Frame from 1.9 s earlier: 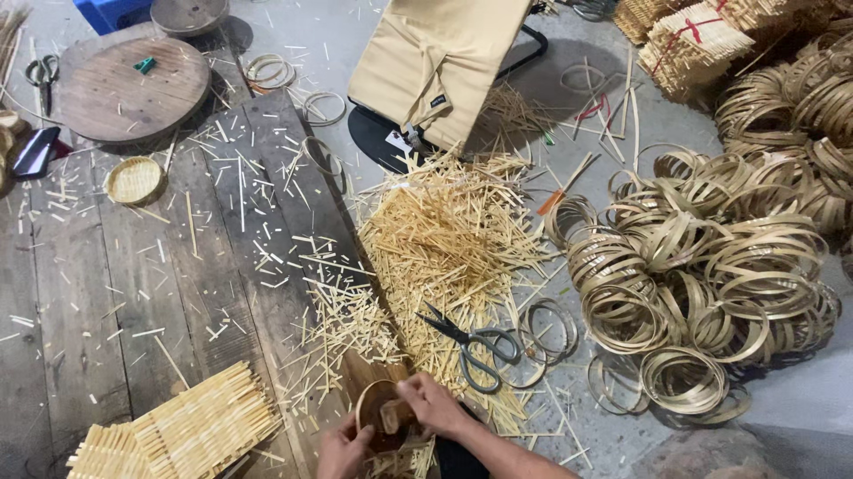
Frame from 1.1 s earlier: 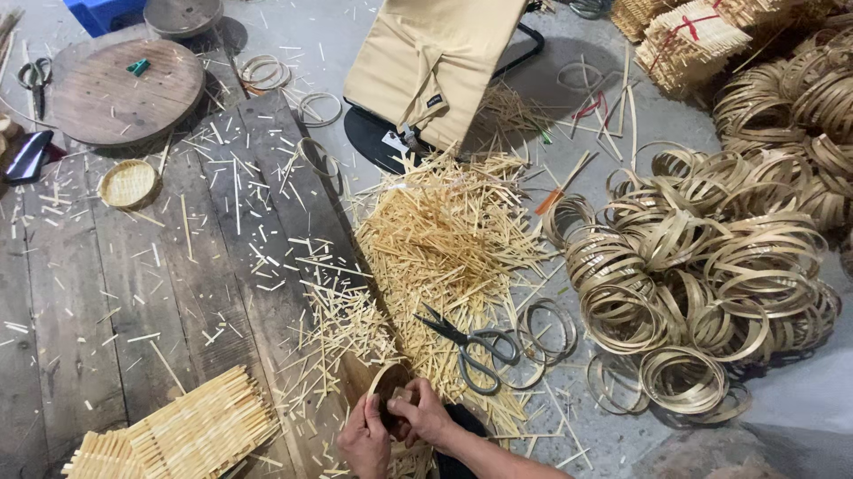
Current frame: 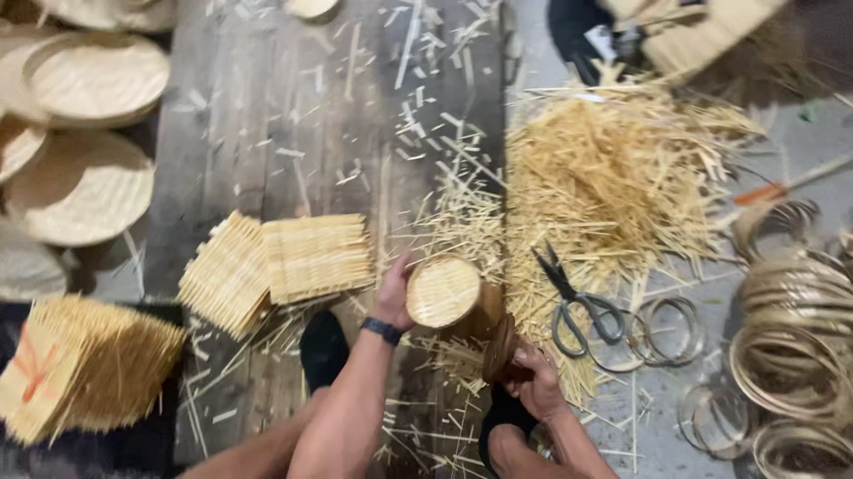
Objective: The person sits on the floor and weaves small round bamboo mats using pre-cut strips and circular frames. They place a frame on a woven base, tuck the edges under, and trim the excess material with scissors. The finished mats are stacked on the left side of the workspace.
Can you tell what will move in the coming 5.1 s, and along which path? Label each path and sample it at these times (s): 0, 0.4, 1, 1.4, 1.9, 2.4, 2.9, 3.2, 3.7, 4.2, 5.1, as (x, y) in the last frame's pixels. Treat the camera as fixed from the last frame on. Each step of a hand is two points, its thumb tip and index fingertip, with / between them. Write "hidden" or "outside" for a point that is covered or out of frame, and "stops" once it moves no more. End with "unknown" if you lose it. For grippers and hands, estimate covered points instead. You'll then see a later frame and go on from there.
small round bamboo basket: (443, 291) (449, 301) (436, 308) (330, 13) stops
round dark wooden mold: (498, 349) (492, 341) (494, 337) (488, 334) (460, 306) (444, 303) (443, 301) (447, 305) hidden hidden hidden
woven bamboo mat: (317, 257) (317, 257) (317, 257) (317, 257) (317, 257) (285, 250) (293, 245) (390, 245) (451, 304) stops
left hand: (408, 252)/(442, 261) (413, 256)/(442, 270) (420, 270)/(419, 271) (432, 260)/(431, 266) (423, 306)/(421, 294) (306, 268)/(292, 260) (269, 253)/(264, 256) (358, 269)/(352, 270) (418, 309)/(406, 298) (439, 338)/(430, 334) (439, 342)/(435, 339)
right hand: (522, 350)/(505, 342) (513, 342)/(497, 336) (517, 337)/(499, 342) (512, 335)/(494, 331) (485, 307)/(485, 300) (467, 317)/(462, 324) (472, 319)/(468, 326) (509, 295)/(490, 297) (481, 314)/(486, 308) (480, 311)/(486, 304) (450, 273)/(453, 278)

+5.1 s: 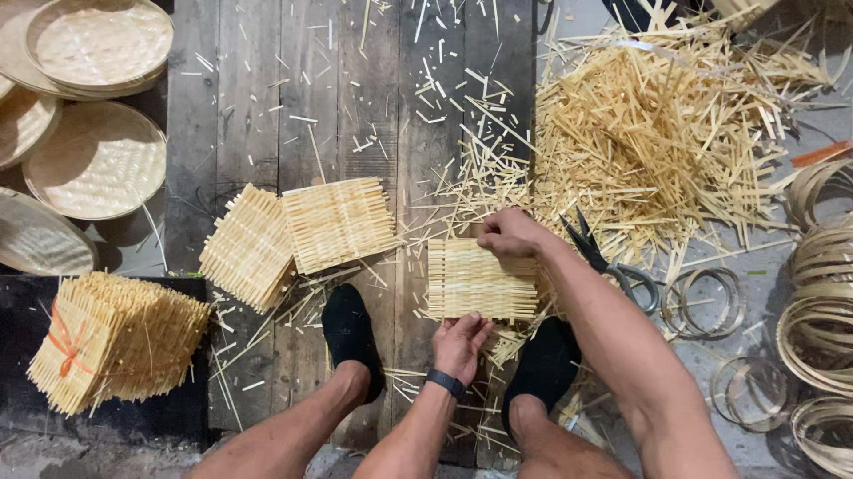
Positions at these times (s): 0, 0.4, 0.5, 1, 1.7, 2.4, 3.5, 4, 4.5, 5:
thin bamboo ring: (702, 303) (702, 303) (702, 303) (712, 295) (624, 376) (526, 462) (491, 333) (491, 316) (493, 280) (487, 275)
left hand: (473, 315)/(469, 311) (471, 317)/(465, 313) (468, 317)/(464, 314) (501, 349)/(498, 341) (593, 303)/(607, 295) (473, 287)/(484, 361) (460, 265)/(464, 280) (457, 256)/(455, 267) (456, 265)/(455, 260) (441, 257)/(449, 275)
right hand: (486, 243)/(489, 249) (480, 241)/(479, 239) (479, 237)/(481, 230) (713, 312)/(727, 321) (625, 385)/(639, 360) (516, 376)/(503, 363) (540, 269)/(525, 300) (535, 275)/(519, 301) (525, 274)/(532, 269) (522, 276)/(526, 271)

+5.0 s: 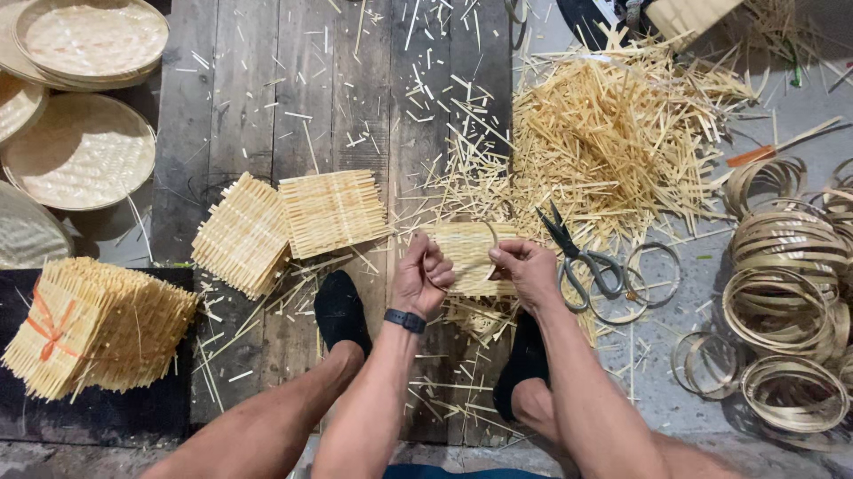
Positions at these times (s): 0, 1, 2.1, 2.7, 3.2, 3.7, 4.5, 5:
thin bamboo ring: (462, 250) (465, 260) (467, 263) (477, 265) (475, 263) (471, 271) (468, 272) (470, 262)
large gray-handled scissors: (578, 258) (578, 258) (578, 258) (578, 258) (578, 258) (578, 258) (572, 264) (565, 281)
left hand: (420, 234)/(428, 251) (434, 253)/(430, 250) (441, 251)/(434, 248) (480, 232)/(478, 230) (473, 232)/(470, 233) (457, 231)/(455, 232) (470, 298)/(464, 268) (472, 272)/(482, 244)
right hand: (493, 252)/(496, 249) (493, 251)/(499, 246) (494, 259)/(501, 253) (466, 290)/(462, 304) (497, 252)/(500, 258) (524, 228)/(522, 248) (569, 301)/(593, 273) (563, 311)/(577, 304)

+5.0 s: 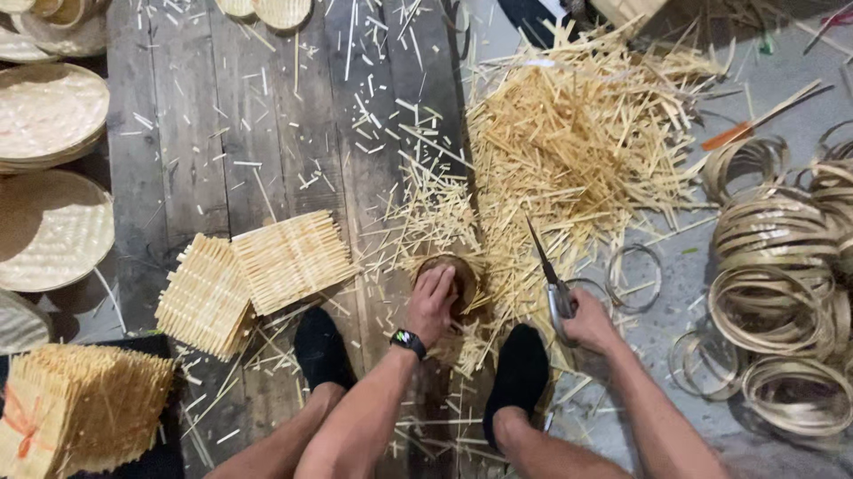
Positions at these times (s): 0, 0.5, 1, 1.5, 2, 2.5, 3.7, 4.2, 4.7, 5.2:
large gray-handled scissors: (553, 285) (532, 298) (516, 318) (514, 289) (524, 293) (521, 290) (510, 285) (513, 291) (509, 287) (504, 284)
left hand: (448, 294)/(452, 266) (444, 305)/(460, 277) (453, 303)/(443, 272) (461, 308)/(452, 278) (453, 306)/(447, 278) (451, 306)/(443, 275) (445, 314)/(452, 286) (438, 314)/(444, 285) (446, 312)/(435, 281) (435, 314)/(445, 286)
right hand: (554, 316)/(570, 306) (524, 315)/(546, 309) (504, 330)/(517, 349) (518, 305)/(543, 284) (540, 303)/(551, 293) (531, 304)/(548, 292) (525, 297)/(538, 283) (528, 297)/(540, 289) (515, 299)/(538, 286) (509, 301)/(532, 283)

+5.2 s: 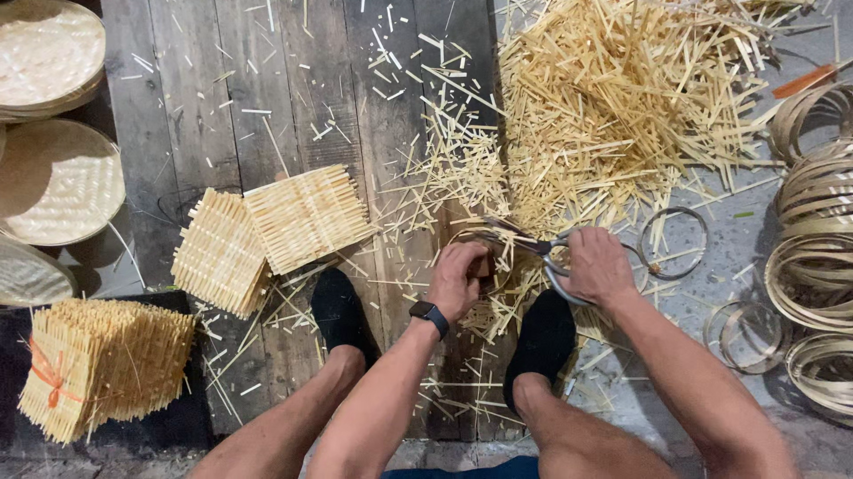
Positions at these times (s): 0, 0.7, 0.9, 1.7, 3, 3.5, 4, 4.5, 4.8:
round dark wooden mold: (476, 262) (476, 266) (478, 269) (476, 269) (483, 277) (481, 269) (497, 287) (502, 275) (508, 281)
woven bamboo mat: (477, 259) (477, 264) (479, 267) (478, 268) (483, 280) (480, 272) (487, 268) (468, 270) (427, 238)
thin bamboo ring: (477, 261) (477, 264) (479, 267) (478, 268) (483, 280) (480, 272) (487, 268) (468, 270) (427, 238)
large gray-handled scissors: (545, 249) (558, 252) (548, 254) (581, 217) (580, 203) stops
left hand: (469, 280)/(481, 251) (474, 282)/(486, 261) (473, 284)/(489, 267) (467, 254)/(460, 245) (458, 273)/(466, 277) (461, 277)/(470, 277) (488, 263)/(486, 254) (457, 238)/(464, 246) (414, 199)/(414, 212)
right hand: (549, 266)/(575, 247) (565, 265)/(588, 255) (554, 269)/(578, 253) (575, 246)/(592, 230) (510, 276)/(512, 284) (509, 274)/(510, 283) (490, 285)/(496, 291) (513, 282)/(510, 290) (524, 284)/(523, 296)

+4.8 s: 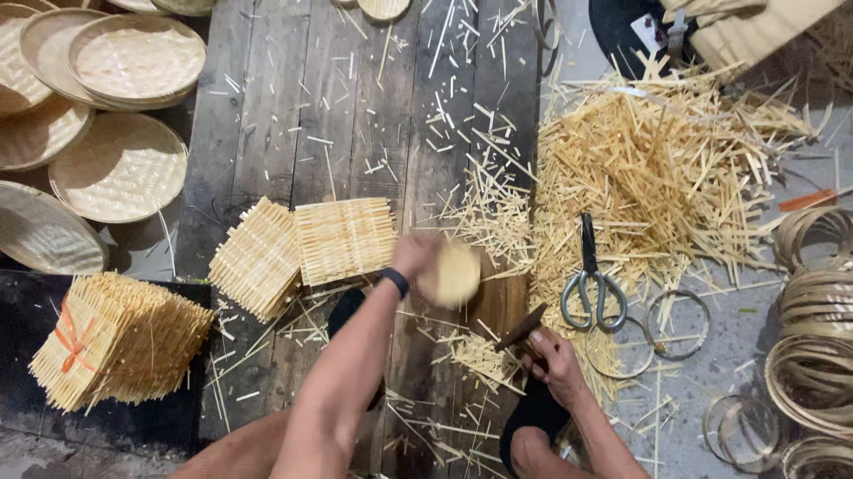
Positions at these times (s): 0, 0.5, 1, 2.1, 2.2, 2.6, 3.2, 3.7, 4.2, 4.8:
round dark wooden mold: (520, 329) (504, 321) (479, 307) hidden hidden hidden hidden hidden hidden hidden
woven bamboo mat: (449, 274) outside stops
thin bamboo ring: (449, 274) outside stops
woven bamboo mat: (345, 239) (345, 239) (349, 235) (488, 303) (495, 311) (490, 307) (489, 300) (495, 299) (495, 306) (495, 306)
thin bamboo ring: (677, 325) (677, 325) (677, 325) (677, 325) (677, 325) (677, 325) (677, 325) (713, 309) (748, 320) outside
left hand: (442, 236)/(439, 248) (494, 298)/(493, 308) (359, 255)/(356, 232) (443, 301)/(436, 299) (452, 309)/(441, 304) (454, 308)/(446, 296) (475, 338)/(473, 331) (479, 337)/(470, 330) (569, 383)/(562, 373) (566, 356)/(589, 353)
right hand: (535, 335)/(531, 347) (534, 320)/(512, 324) (505, 311)/(499, 311) (534, 299)/(522, 294) (519, 308)/(520, 299) (513, 307)/(519, 299) (510, 302)/(520, 292) (666, 308)/(684, 310) (718, 310)/(728, 307) (602, 435)/(634, 417)

